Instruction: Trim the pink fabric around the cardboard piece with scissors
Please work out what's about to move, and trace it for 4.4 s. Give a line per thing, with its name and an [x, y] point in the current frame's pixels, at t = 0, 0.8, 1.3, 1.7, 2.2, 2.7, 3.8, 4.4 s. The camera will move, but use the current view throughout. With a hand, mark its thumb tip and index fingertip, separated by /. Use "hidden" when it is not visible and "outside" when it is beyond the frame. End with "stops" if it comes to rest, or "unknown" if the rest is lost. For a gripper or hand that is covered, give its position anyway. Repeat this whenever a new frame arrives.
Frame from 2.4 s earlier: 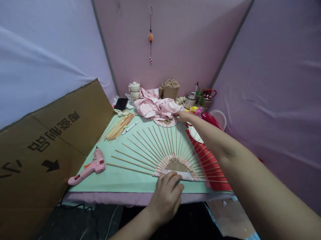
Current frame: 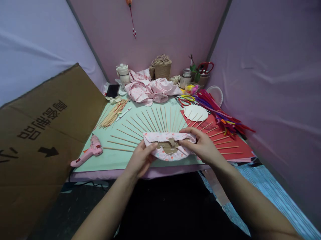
pink fabric-covered cardboard semicircle: [169, 145] [150, 156] [151, 161] [155, 153] [154, 156] [143, 148] [137, 158] [137, 158]
scissors with red and yellow handles: [183, 99] [183, 99] [183, 99] [182, 98] [181, 95] [197, 109] [188, 149] [187, 150]
left hand: [161, 143]/[160, 138] [148, 158]/[150, 144] [146, 159]/[149, 147] [151, 151]/[157, 141] [150, 153]/[153, 144] [138, 148]/[139, 138] [132, 161]/[136, 145] [131, 162]/[136, 145]
right hand: [179, 142]/[179, 134] [185, 100]/[183, 101] [178, 94]/[179, 90] unknown

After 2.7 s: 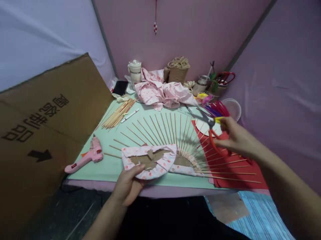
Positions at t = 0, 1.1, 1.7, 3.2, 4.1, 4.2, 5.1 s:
pink fabric-covered cardboard semicircle: [149, 161] [144, 177] [143, 177] [159, 187] [170, 201] [170, 202] [173, 208]
scissors with red and yellow handles: [211, 123] [199, 169] [198, 169] [197, 172] [198, 176] [198, 177] [197, 178]
left hand: [146, 163]/[146, 148] [140, 183]/[144, 158] [138, 184]/[143, 158] [154, 197]/[158, 169] [162, 215]/[170, 190] [163, 215]/[170, 190] [164, 222]/[174, 199]
right hand: [212, 138]/[214, 123] [213, 189]/[209, 171] [210, 186]/[208, 174] [207, 183]/[211, 180] [206, 187]/[207, 179] [207, 186]/[209, 181] [211, 190]/[207, 181]

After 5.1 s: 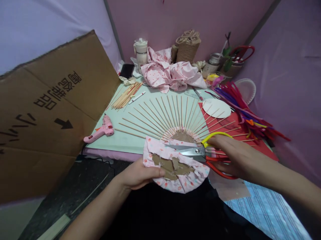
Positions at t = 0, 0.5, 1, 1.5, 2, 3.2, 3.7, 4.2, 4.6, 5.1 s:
pink fabric-covered cardboard semicircle: [174, 167] [179, 170] [182, 174] [188, 181] [189, 181] [178, 150] [177, 138] [173, 135] [166, 140] [169, 145]
scissors with red and yellow handles: [199, 153] [196, 154] [198, 153] [196, 156] [193, 156] [181, 136] [310, 168] [270, 180] [214, 148] [217, 151]
left hand: [166, 175]/[175, 161] [174, 180]/[183, 161] [172, 181]/[182, 165] [179, 187]/[190, 174] [180, 188]/[192, 174] [186, 154]/[187, 147] [179, 143]/[177, 131] [173, 140]/[170, 128] [168, 145]/[165, 132] [169, 150]/[169, 136]
right hand: [211, 158]/[208, 150] [206, 158]/[204, 152] [207, 156]/[207, 150] [206, 159]/[206, 154] [201, 158]/[201, 153] [183, 149]/[191, 140] [256, 165]/[265, 163] [253, 190]/[264, 189] [214, 156]/[223, 145] [223, 157]/[230, 157]

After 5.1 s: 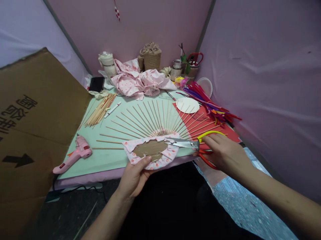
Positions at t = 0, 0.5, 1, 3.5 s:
pink fabric-covered cardboard semicircle: [151, 151] [159, 153] [198, 159] [144, 150]
scissors with red and yellow handles: [194, 144] [198, 148] [237, 173] hidden
left hand: [152, 155]/[150, 142] [161, 157]/[157, 143] [202, 163]/[200, 154] [141, 153]/[139, 141]
right hand: [199, 147]/[204, 146] [202, 154]/[208, 149] [235, 179]/[242, 179] unknown

